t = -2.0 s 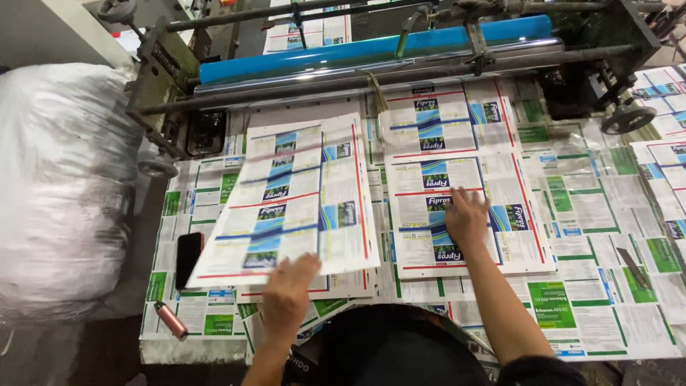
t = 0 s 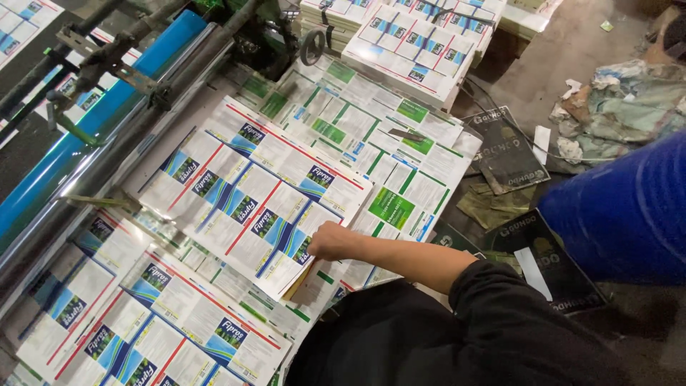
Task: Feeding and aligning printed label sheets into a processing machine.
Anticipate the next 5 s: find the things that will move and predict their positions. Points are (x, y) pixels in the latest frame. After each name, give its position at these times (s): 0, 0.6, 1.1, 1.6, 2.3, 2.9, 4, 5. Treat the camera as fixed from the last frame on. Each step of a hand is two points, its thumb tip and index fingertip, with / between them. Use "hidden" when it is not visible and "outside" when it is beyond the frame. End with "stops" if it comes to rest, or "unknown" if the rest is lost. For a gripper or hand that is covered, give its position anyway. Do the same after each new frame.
printed Fipros label sheet: (255, 195) (255, 198) (241, 191) (232, 173) (35, 101) stops
printed Fipros label sheet: (166, 338) (166, 338) (162, 357) (157, 364) outside outside outside outside
printed Fipros label sheet: hidden hidden hidden outside outside outside outside (172, 299)
right hand: (317, 253)/(321, 252) (329, 244)/(309, 241) (322, 245)/(297, 243) (297, 224)/(273, 222) (283, 219)/(267, 216) (285, 220)/(273, 217) (286, 231)/(276, 217) (334, 252)/(319, 245)

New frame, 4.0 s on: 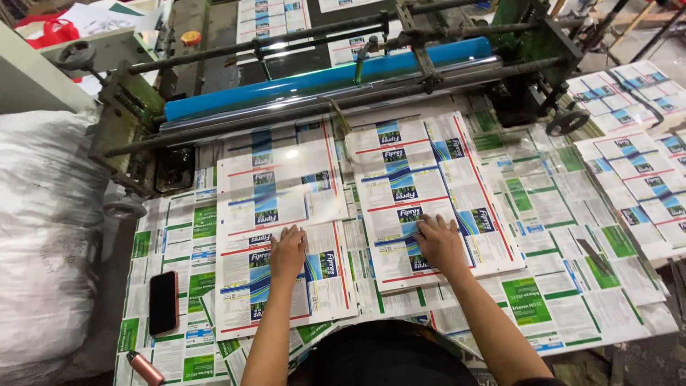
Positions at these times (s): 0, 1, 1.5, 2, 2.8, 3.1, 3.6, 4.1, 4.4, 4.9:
printed Fipros label sheet: (279, 174) (282, 57) stops
printed Fipros label sheet: (431, 198) (431, 200) (431, 199) (431, 194) (420, 163) (414, 151) (371, 44) stops
printed Fipros label sheet: (284, 277) (284, 277) (284, 277) (276, 222) (280, 236) (284, 233) (260, 228) (274, 208) (274, 197) (278, 63)
left hand: (305, 240)/(304, 231) (317, 317)/(309, 300) (316, 315)/(309, 300) (312, 314)/(309, 301) (309, 319)/(305, 306) (302, 313)/(302, 305) (282, 295)/(289, 285) (308, 274)/(314, 266) (300, 255)/(308, 248) (308, 265)/(311, 254)
right hand: (418, 236)/(419, 221) (437, 285)/(430, 269) (439, 282)/(432, 269) (451, 275)/(435, 267) (432, 229)/(417, 215) (432, 228)/(421, 212) (426, 226)/(421, 211) (429, 225)/(424, 212) (429, 225)/(424, 212) (420, 245)/(418, 227)

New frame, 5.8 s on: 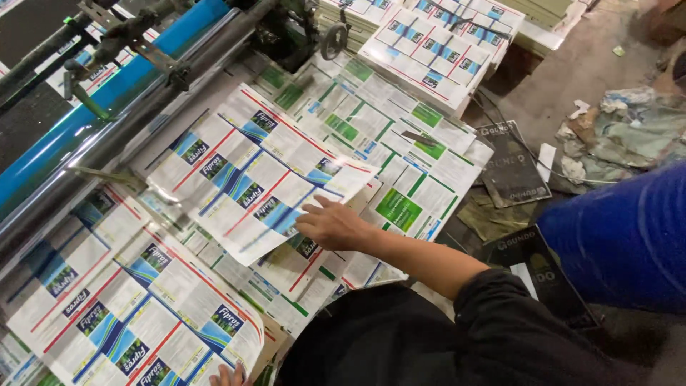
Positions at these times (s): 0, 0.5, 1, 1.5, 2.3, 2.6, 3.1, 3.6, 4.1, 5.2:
printed Fipros label sheet: (257, 174) (231, 200) (207, 185) (203, 178) outside stops
printed Fipros label sheet: (150, 327) (150, 327) (150, 327) (150, 327) (106, 360) (107, 358) (70, 352) (38, 349) outside outside
printed Fipros label sheet: hidden hidden (249, 213) (249, 213) (249, 213) (249, 213) (249, 213) (249, 213) (249, 213) (229, 213)
left hand: (272, 358)/(254, 343) (254, 365)/(236, 357) (252, 367)/(234, 358) (257, 364)/(241, 353) outside/(189, 383) (223, 371)/(220, 354) (199, 342)/(198, 328) (174, 325)/(178, 311) (200, 338)/(192, 329) (257, 369)/(240, 361)
right hand: (319, 237)/(314, 232) (333, 245)/(309, 241) (303, 226)/(280, 223) (287, 214)/(266, 212) (276, 211)/(259, 205) (275, 210)/(262, 205) (288, 218)/(277, 210) (331, 260)/(311, 235) (330, 255)/(312, 241) (325, 239)/(323, 230)

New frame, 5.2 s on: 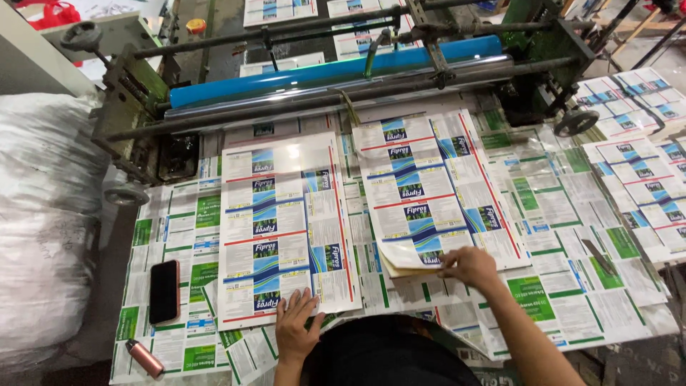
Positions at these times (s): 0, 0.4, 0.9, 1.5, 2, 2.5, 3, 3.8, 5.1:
printed Fipros label sheet: (437, 193) (433, 174) (437, 184) (441, 159) (415, 135) stops
printed Fipros label sheet: (287, 231) (287, 231) (287, 231) (287, 231) (286, 226) (279, 214) (284, 189) (287, 44) (287, 44)
printed Fipros label sheet: hidden (453, 243) (453, 243) (453, 243) (453, 243) (453, 243) (453, 243) (453, 243) (450, 171)
left hand: (321, 313)/(315, 297) (316, 307)/(314, 297) (314, 306)/(314, 296) (312, 308)/(311, 298) (301, 296)/(299, 291) (303, 289)/(308, 280) (308, 256)/(311, 249) (325, 305)/(316, 283) (320, 304)/(316, 289)
right hand: (440, 273)/(443, 265) (451, 238)/(453, 233) (445, 273)/(429, 257) (433, 226)/(421, 213) (434, 221)/(428, 204) (431, 216)/(429, 203) (433, 217)/(431, 206) (426, 286)/(425, 250) (448, 247)/(444, 244)

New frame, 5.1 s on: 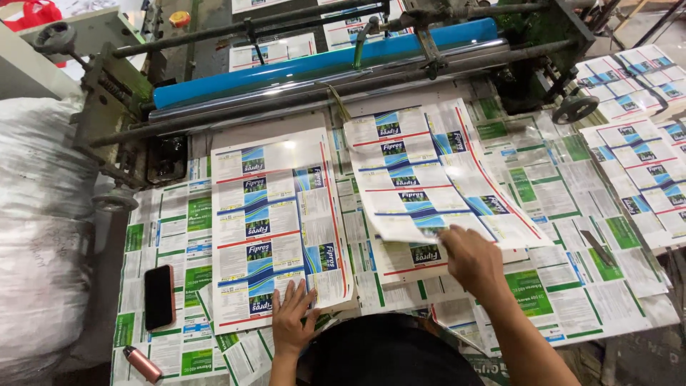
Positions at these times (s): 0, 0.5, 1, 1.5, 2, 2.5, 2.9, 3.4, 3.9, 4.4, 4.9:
printed Fipros label sheet: (437, 177) (431, 180) (421, 155) (375, 20) (375, 20) (375, 20) (375, 20) (375, 20) (375, 20) (375, 20) hidden
printed Fipros label sheet: (279, 231) (279, 231) (281, 230) (276, 228) (266, 224) (265, 200) (268, 187) (258, 36) stops
printed Fipros label sheet: (439, 261) (439, 261) (439, 261) (439, 261) (439, 261) (439, 261) (439, 261) (439, 261) (468, 195) (472, 183) (424, 170)
printed Fipros label sheet: hidden hidden hidden hidden hidden (279, 286) (279, 286) (279, 286) (279, 286) (290, 222) (280, 221)
left hand: (318, 305)/(314, 289) (319, 304)/(314, 287) (319, 305)/(313, 290) (303, 294)/(301, 287) (294, 296)/(304, 286) (289, 262)/(296, 252) (286, 230)/(293, 219) (302, 281)/(299, 265) (305, 314)/(297, 291) (299, 300)/(298, 301) (302, 301)/(300, 302)
right hand: (445, 244)/(440, 241) (437, 264)/(425, 247) (427, 223)/(412, 207) (426, 218)/(416, 203) (421, 216)/(417, 205) (421, 214)/(418, 203) (419, 216)/(415, 205) (425, 286)/(422, 248) (425, 262)/(425, 259) (439, 271)/(430, 263) (424, 251)/(419, 246)

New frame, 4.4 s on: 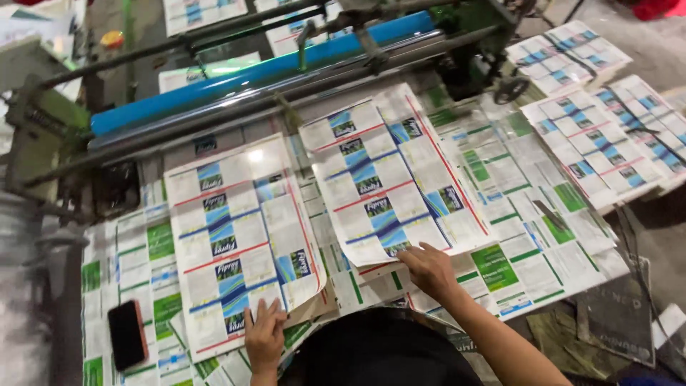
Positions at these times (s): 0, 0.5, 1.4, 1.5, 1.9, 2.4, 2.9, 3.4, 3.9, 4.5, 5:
printed Fipros label sheet: (394, 177) (367, 171) (354, 140) (330, 133) (330, 133) (330, 133) (330, 133) (330, 133) (330, 133) hidden hidden
printed Fipros label sheet: (244, 241) (229, 242) (224, 260) (220, 260) (179, 271) (149, 268) (154, 230) (163, 193) stops
printed Fipros label sheet: hidden (374, 200) (374, 200) (374, 200) (374, 200) (374, 200) (374, 200) (374, 200) (372, 189) (368, 174) (369, 181)
printed Fipros label sheet: hidden hidden hidden hidden hidden (216, 322) (216, 322) (216, 322) (216, 322) (222, 259) (220, 248)
left hand: (280, 315)/(280, 317) (284, 316)/(282, 317) (282, 318)/(281, 320) (282, 319)/(280, 320) (239, 328)/(247, 317) (254, 303)/(259, 290) (246, 268)/(252, 256) (261, 270)/(260, 259) (295, 327)/(284, 313) (281, 319)/(280, 317) (281, 317)/(279, 317)
right hand: (409, 259)/(399, 253) (394, 242)/(387, 238) (384, 211)/(373, 194) (384, 210)/(376, 195) (381, 209)/(376, 197) (383, 214)/(381, 202) (399, 265)/(397, 244) (408, 268)/(398, 250) (406, 259)/(406, 253) (403, 222)/(407, 219) (411, 251)/(393, 240)

